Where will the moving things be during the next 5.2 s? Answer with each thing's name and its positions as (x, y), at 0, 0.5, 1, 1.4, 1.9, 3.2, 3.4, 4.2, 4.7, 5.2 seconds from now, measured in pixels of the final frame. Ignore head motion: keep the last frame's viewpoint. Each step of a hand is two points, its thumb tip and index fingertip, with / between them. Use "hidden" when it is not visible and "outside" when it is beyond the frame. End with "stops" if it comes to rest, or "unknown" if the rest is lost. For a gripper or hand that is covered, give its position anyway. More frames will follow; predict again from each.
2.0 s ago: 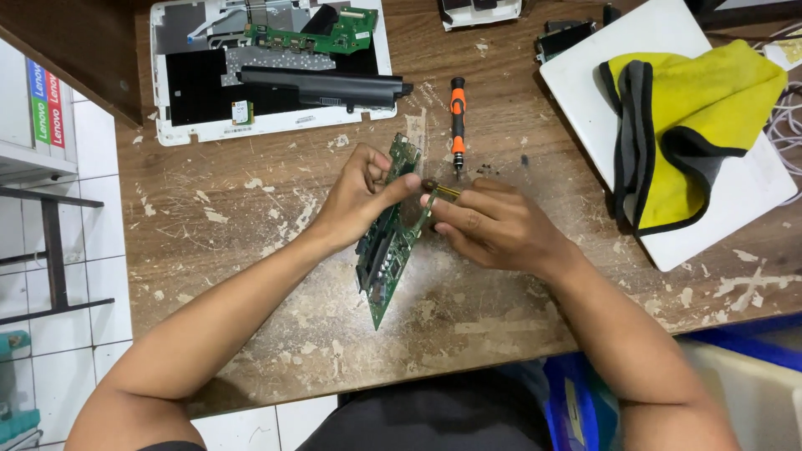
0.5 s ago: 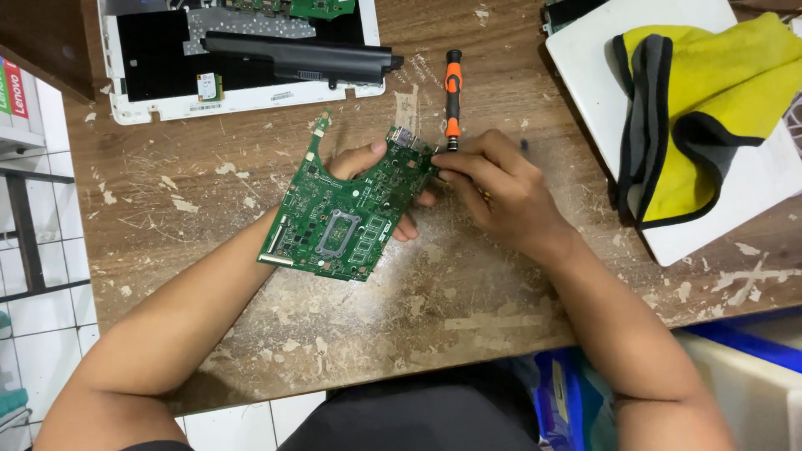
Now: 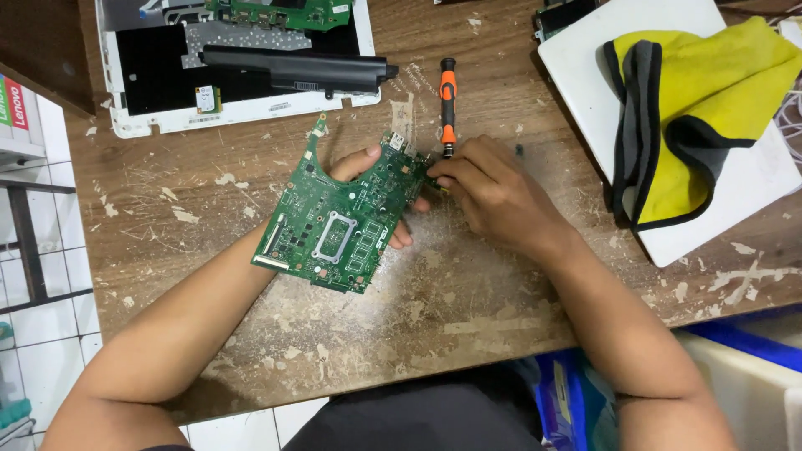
left hand: (329, 188)/(394, 145) (308, 181)/(381, 142) (359, 141)/(418, 184) (369, 142)/(419, 180) (363, 131)/(417, 180) (368, 137)/(407, 191) (369, 132)/(415, 190) (378, 154)/(417, 194) (386, 157)/(424, 185) (385, 180)/(425, 195)
right hand: (439, 174)/(436, 171) (443, 177)/(443, 173) (441, 185)/(435, 177) (444, 180)/(433, 170) (441, 175)/(438, 175) (456, 167)/(451, 165) (443, 166)/(438, 166) (439, 163)/(438, 164) (439, 176)/(437, 179) (459, 163)/(454, 163)

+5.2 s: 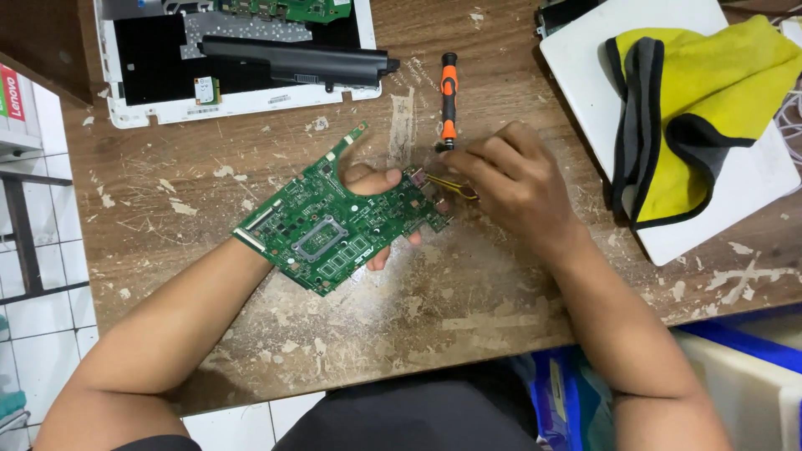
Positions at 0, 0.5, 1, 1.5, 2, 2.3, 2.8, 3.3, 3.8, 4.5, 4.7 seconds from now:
green laptop motherboard: (338, 218) (341, 221) (344, 221) (346, 218) (347, 214) (349, 213) stops
small black brush: (441, 148) (426, 154) hidden hidden hidden hidden hidden hidden hidden hidden hidden
left hand: (383, 178)/(423, 194) (387, 183)/(431, 188) (392, 192)/(441, 185) (383, 184)/(426, 196) (381, 136)/(427, 180) (381, 137)/(416, 187) (376, 142)/(411, 190) (380, 135)/(419, 188) (369, 142)/(420, 181) (371, 137)/(413, 182) (369, 141)/(407, 188)
right hand: (457, 161)/(451, 162) (447, 165)/(437, 159) (426, 183)/(418, 179) (415, 195)/(408, 188) (414, 195)/(410, 192) (439, 171)/(432, 164) (430, 182)/(423, 180) (428, 184)/(423, 181) (428, 183)/(421, 181) (417, 201)/(407, 197) (432, 177)/(421, 174)

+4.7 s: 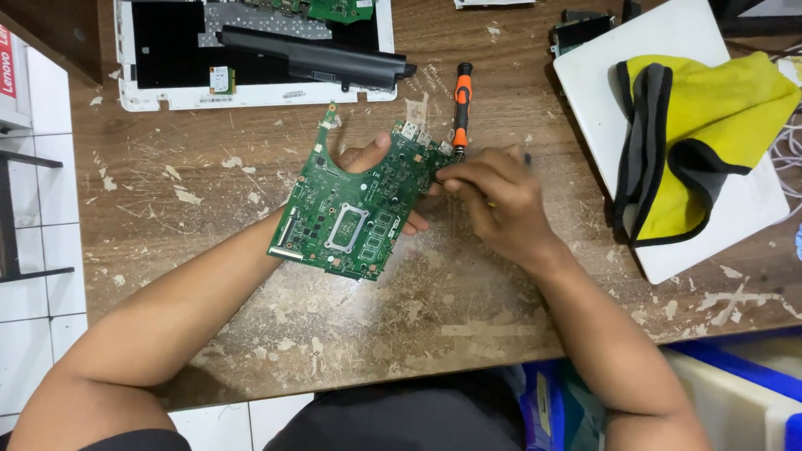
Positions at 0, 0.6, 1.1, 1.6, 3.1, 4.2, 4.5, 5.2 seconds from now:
green laptop motherboard: (358, 204) (364, 207) (377, 201) (387, 203) (401, 196) stops
yellow toothbrush: hidden hidden hidden (461, 197) hidden hidden (510, 228) hidden
left hand: (389, 140)/(420, 190) (394, 134)/(426, 178) (385, 126)/(429, 149) (328, 114)/(398, 153) (340, 123)/(398, 138) (333, 122)/(403, 140) stops
right hand: (447, 181)/(437, 176) (426, 208)/(415, 210) (437, 178)/(428, 173) (456, 166)/(449, 159) (427, 199)/(421, 193) (436, 177)/(434, 177) (400, 191)/(395, 191) (414, 186)/(412, 186)

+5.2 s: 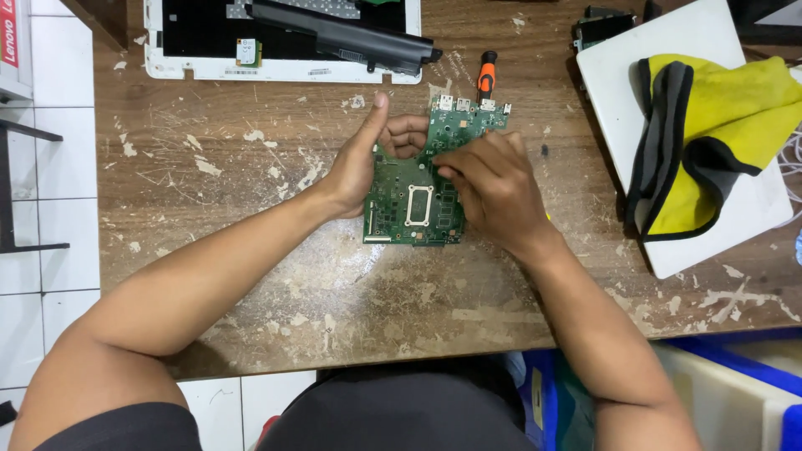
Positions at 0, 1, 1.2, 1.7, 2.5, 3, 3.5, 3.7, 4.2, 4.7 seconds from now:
yellow toothbrush: hidden (484, 179) (492, 182) (488, 178) (538, 140) (521, 143) (495, 140) (512, 136) (488, 155) (505, 156)
left hand: (362, 97)/(431, 123) (365, 98)/(426, 125) (354, 97)/(415, 121) (380, 95)/(420, 118) (382, 104)/(425, 118) (383, 112)/(426, 121) (388, 110)/(431, 116) (387, 112)/(427, 116) (377, 106)/(428, 114) (375, 104)/(425, 109)
right hand: (440, 164)/(438, 164) (480, 143)/(482, 152) (505, 138)/(517, 166) (498, 184)/(509, 163) (551, 141)/(533, 128) (528, 136)/(543, 143) (485, 136)/(530, 147) (505, 129)/(555, 143) (483, 157)/(526, 160) (497, 155)/(558, 159)

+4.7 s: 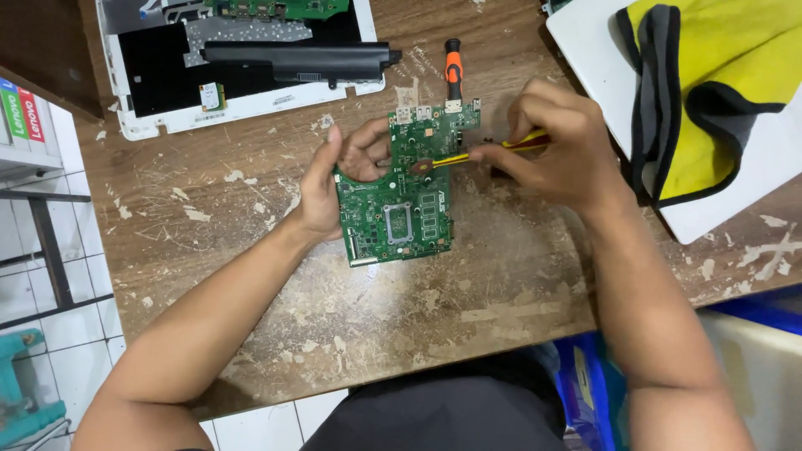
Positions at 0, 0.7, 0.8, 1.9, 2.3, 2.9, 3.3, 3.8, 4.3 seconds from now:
yellow toothbrush: (477, 155) (446, 185) (476, 162) (472, 150) (465, 142) (446, 169) (452, 161) (459, 156) (455, 163)
left hand: (331, 131)/(391, 120) (314, 132)/(383, 122) (317, 132)/(380, 122) (320, 131)/(386, 124) (315, 130)/(376, 119) (317, 128)/(382, 117) (321, 131)/(388, 122) (323, 133)/(385, 122) (316, 128)/(381, 120)
right hand: (470, 155)/(533, 149) (445, 179)/(486, 170) (470, 156)/(525, 154) (455, 144)/(474, 143) (455, 139)/(480, 140) (438, 162)/(459, 160) (445, 156)/(465, 158) (452, 153)/(473, 161) (447, 166)/(471, 170)

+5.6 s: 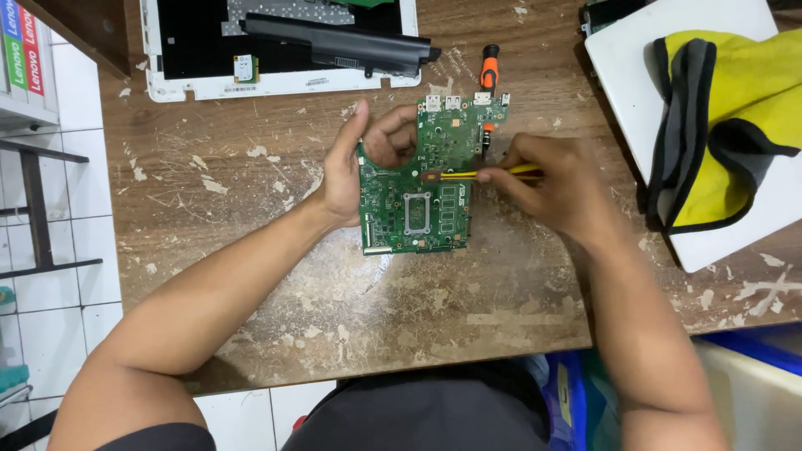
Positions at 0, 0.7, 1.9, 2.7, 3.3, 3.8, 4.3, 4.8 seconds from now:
yellow toothbrush: (482, 175) (442, 186) (427, 178) (426, 187) (431, 193) (437, 203) (434, 224) (436, 210)
left hand: (350, 110)/(421, 114) (337, 105)/(440, 120) (334, 98)/(436, 109) (334, 95)/(437, 111) (331, 95)/(432, 109) (332, 98)/(426, 106) (336, 95)/(426, 125) (338, 96)/(422, 133)
right hand: (482, 177)/(502, 177) (447, 191)/(453, 184) (423, 186)/(440, 178) (426, 197)/(440, 186) (432, 202)/(450, 193) (440, 216)/(451, 203) (434, 229)/(446, 218) (439, 224)/(450, 210)

